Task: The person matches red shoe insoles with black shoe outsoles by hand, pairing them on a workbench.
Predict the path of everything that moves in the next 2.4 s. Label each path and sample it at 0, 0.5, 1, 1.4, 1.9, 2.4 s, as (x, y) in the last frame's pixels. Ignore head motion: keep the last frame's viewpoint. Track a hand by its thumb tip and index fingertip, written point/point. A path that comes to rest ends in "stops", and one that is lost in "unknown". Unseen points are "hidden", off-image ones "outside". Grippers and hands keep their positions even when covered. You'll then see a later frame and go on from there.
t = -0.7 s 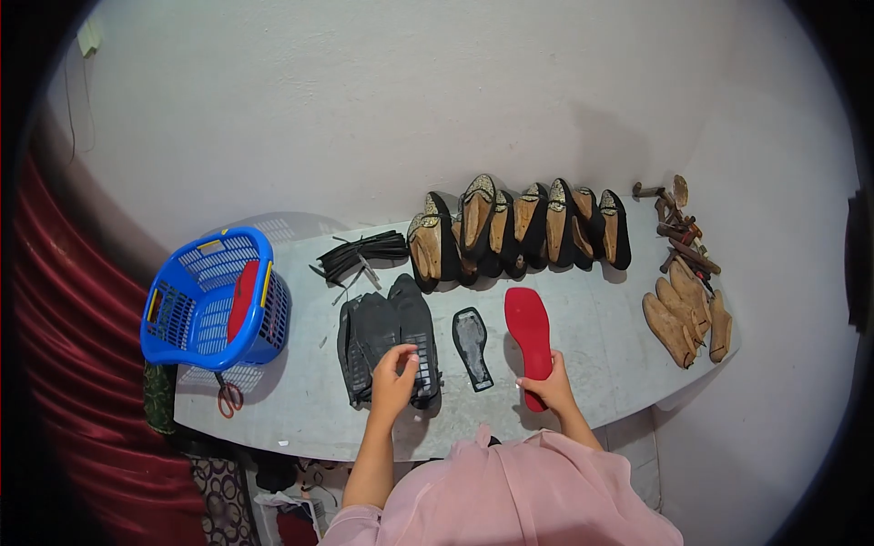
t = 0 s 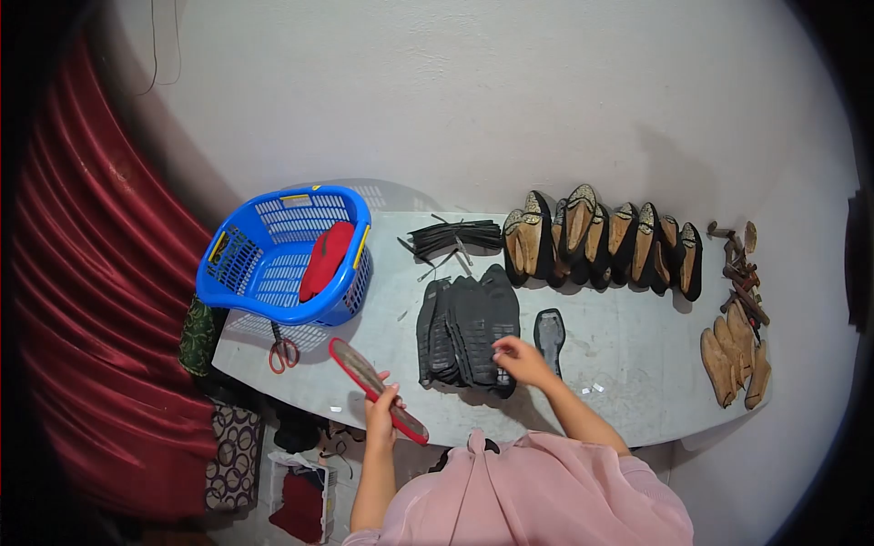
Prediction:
red shoe insole: (377, 389) (350, 379) (402, 340) (391, 351) (409, 334) (436, 322)
black ribbed shoe outsole: (498, 325) (498, 325) (498, 325) (498, 326) (542, 312) (465, 320)
left hand: (395, 385)/(386, 374) (367, 375)/(358, 365) (425, 347)/(413, 327) (403, 352)/(405, 336) (376, 331)/(418, 311) (413, 330)/(444, 300)
right hand: (494, 359)/(493, 349) (504, 319)/(517, 306) (506, 320)/(514, 308) (496, 330)/(503, 309) (571, 295)/(538, 283) (464, 364)/(468, 318)

